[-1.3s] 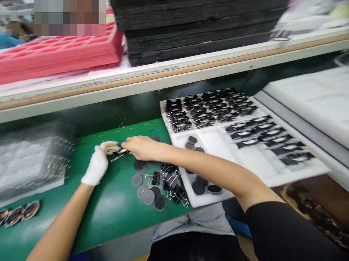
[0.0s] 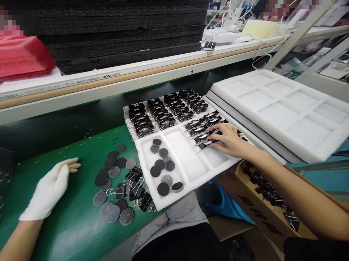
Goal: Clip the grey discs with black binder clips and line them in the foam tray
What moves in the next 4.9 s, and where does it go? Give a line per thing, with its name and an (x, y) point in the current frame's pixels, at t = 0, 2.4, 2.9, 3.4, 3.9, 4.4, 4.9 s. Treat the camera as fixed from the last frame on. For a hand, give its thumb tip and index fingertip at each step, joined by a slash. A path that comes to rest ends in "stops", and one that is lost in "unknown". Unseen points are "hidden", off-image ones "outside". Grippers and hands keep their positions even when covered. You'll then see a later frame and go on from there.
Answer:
grey disc: hidden (166, 183) (165, 188) (90, 169) (94, 168) (91, 166) (95, 161)
round black and copper component: hidden (66, 212) (87, 169) (93, 170) (93, 170) hidden hidden
black binder clip: hidden hidden hidden (125, 193) (125, 193) (109, 153) (111, 154)
left hand: (68, 166)/(77, 159) (64, 208)/(59, 203) (91, 172)/(81, 158) (98, 174)/(91, 166) (96, 172)/(91, 166) (99, 169)/(91, 159) (99, 164)/(95, 160)
right hand: (210, 142)/(208, 141) (171, 191)/(167, 192) (167, 184)/(164, 187) (97, 163)/(90, 172) (112, 203)/(113, 201) (102, 152)/(109, 153) (86, 139)/(95, 138)

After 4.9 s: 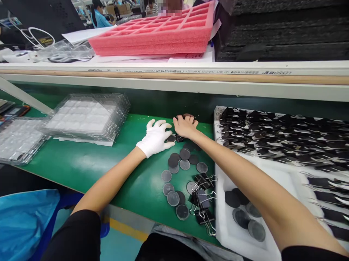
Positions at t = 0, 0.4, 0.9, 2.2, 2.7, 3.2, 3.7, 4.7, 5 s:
grey disc: (171, 138) (171, 139) (172, 138) (174, 140) (178, 136) (249, 151) (230, 179) (246, 171) (248, 172)
black binder clip: (179, 138) (180, 138) (181, 138) (181, 137) (184, 133) (250, 164) (242, 179) (261, 173) (262, 174)
black binder clip: hidden hidden hidden hidden hidden (204, 178) (223, 166) (230, 169) (229, 171)
left hand: (174, 143)/(171, 136) (174, 143)/(171, 136) (176, 144)/(172, 134) (178, 145)/(182, 128) (178, 141)/(179, 132) (203, 178)/(188, 170) (224, 158)/(211, 169) (225, 173)/(208, 172) (223, 173)/(208, 174)
right hand: (175, 116)/(177, 118) (178, 118)/(180, 117) (181, 118)/(181, 118) (201, 139)/(195, 137) (182, 139)/(183, 133) (262, 162)/(253, 153) (242, 187)/(232, 172) (258, 175)/(253, 166) (256, 178)/(252, 168)

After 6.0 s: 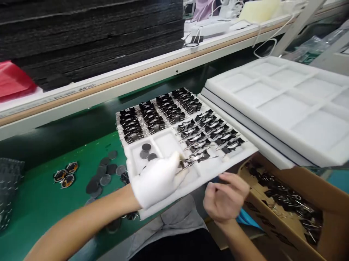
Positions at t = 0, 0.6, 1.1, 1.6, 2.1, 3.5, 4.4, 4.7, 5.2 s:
grey disc: (197, 157) (208, 152) (212, 155) hidden hidden hidden hidden hidden hidden
black binder clip: (204, 155) (215, 149) (219, 151) hidden hidden hidden hidden hidden hidden
black binder clip: (188, 162) (201, 157) (205, 160) hidden hidden hidden hidden hidden hidden
grey disc: hidden hidden hidden hidden hidden (101, 160) (104, 161) (106, 147) (103, 159)
round black and copper component: hidden hidden hidden (74, 173) (97, 163) (95, 163) (103, 164) (102, 149) (99, 161)
black binder clip: hidden hidden hidden hidden hidden hidden hidden (123, 187) (101, 163)
left hand: (184, 170)/(179, 163) (194, 158)/(192, 158) unknown
right hand: (208, 181)/(211, 178) (201, 187)/(194, 176) (204, 187)/(199, 177) unknown

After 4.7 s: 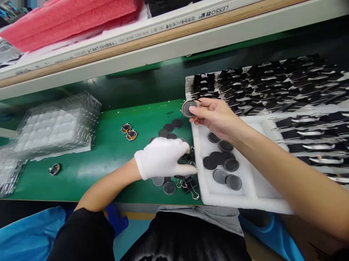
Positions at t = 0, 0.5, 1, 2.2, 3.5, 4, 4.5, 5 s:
grey disc: (189, 109) (194, 122) (192, 133) (214, 109) (204, 130) (209, 144) (207, 141) (196, 131)
round black and copper component: (184, 109) (188, 123) hidden hidden hidden hidden hidden hidden
black binder clip: (185, 157) (177, 125) (183, 129) (217, 121) (217, 128) (220, 140) (219, 137) (210, 132)
black binder clip: hidden (187, 151) (187, 151) hidden (190, 134) (200, 149) (197, 143) (183, 132)
left hand: (191, 165)/(180, 154) (175, 119)/(171, 127) (180, 139)/(163, 142) (189, 144)/(179, 148) (182, 140)/(166, 148) (189, 155)/(172, 158) (188, 146)/(176, 155) (186, 133)/(184, 136)
right hand: (186, 109)/(192, 112) (194, 121)/(193, 118) (189, 137)/(189, 132) (212, 102)/(209, 112) (198, 137)/(198, 134) (209, 153)/(207, 152) (208, 149)/(207, 146) (200, 149)/(195, 107)

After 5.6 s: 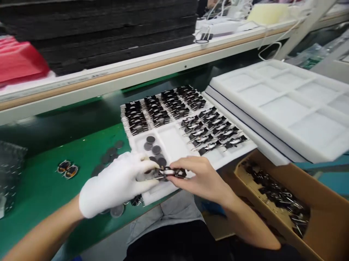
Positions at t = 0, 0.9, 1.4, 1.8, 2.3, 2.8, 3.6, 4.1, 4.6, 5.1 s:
grey disc: (170, 172) (217, 154) hidden hidden hidden hidden hidden hidden hidden hidden
black binder clip: (179, 173) (224, 151) hidden hidden hidden hidden hidden hidden hidden hidden
black binder clip: (160, 173) (209, 158) hidden hidden hidden hidden hidden hidden hidden hidden
grey disc: hidden hidden (159, 166) (139, 165) (112, 164) (116, 164) (125, 145) (119, 159) (121, 165) (121, 151)
round black and copper component: hidden hidden hidden (73, 176) (84, 171) (113, 162) (120, 147) (113, 161) (115, 167) (118, 159)
black binder clip: hidden hidden hidden hidden (124, 194) (124, 194) (123, 178) (115, 157) (115, 163) (115, 156)
left hand: (159, 177)/(159, 172) (205, 168)/(194, 164) (79, 182)/(87, 173) (71, 187)/(56, 171) (91, 178)/(86, 168) (119, 165)/(112, 159) (117, 175)/(114, 181) (104, 158)/(101, 171) (117, 172)/(94, 183) (114, 167)/(98, 179)
right hand: (171, 176)/(169, 170) (225, 161)/(228, 154) (164, 171)/(158, 164) unknown

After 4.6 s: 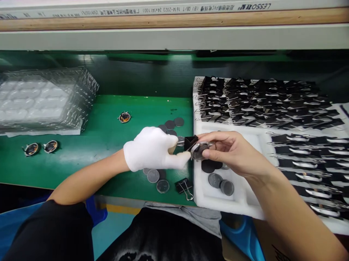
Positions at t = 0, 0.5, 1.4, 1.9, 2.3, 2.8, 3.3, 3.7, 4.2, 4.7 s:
grey disc: (201, 151) (204, 132) (212, 129) (197, 144) (200, 153) (208, 137) (200, 141) (170, 116) (159, 114) (157, 113)
round black and copper component: (196, 151) (200, 141) (207, 126) (205, 130) (204, 133) (202, 137) (196, 141) hidden hidden hidden
black binder clip: (190, 143) (194, 135) (210, 139) (199, 152) (204, 150) (211, 146) (190, 127) (178, 116) (165, 112) (163, 110)
black binder clip: (183, 186) (183, 186) (186, 156) (188, 137) (184, 143) (180, 102) (171, 102) (145, 115) (150, 117) (150, 116)
left hand: (185, 152)/(161, 152) (186, 146)/(166, 150) (182, 173)/(180, 179) (182, 127)/(176, 139) (183, 150)/(162, 148) (171, 110)/(161, 121) (172, 101)/(172, 103) (145, 96)/(145, 90) (141, 88)/(139, 94) (142, 93)/(137, 94)
right hand: (201, 150)/(199, 143) (203, 131)/(204, 131) (209, 126)/(209, 126) (195, 145)/(192, 139) (196, 152)/(192, 148) (203, 135)/(200, 138) (197, 143)/(194, 137) (169, 126)/(168, 114) (161, 119)/(156, 112) (159, 118)/(155, 110)

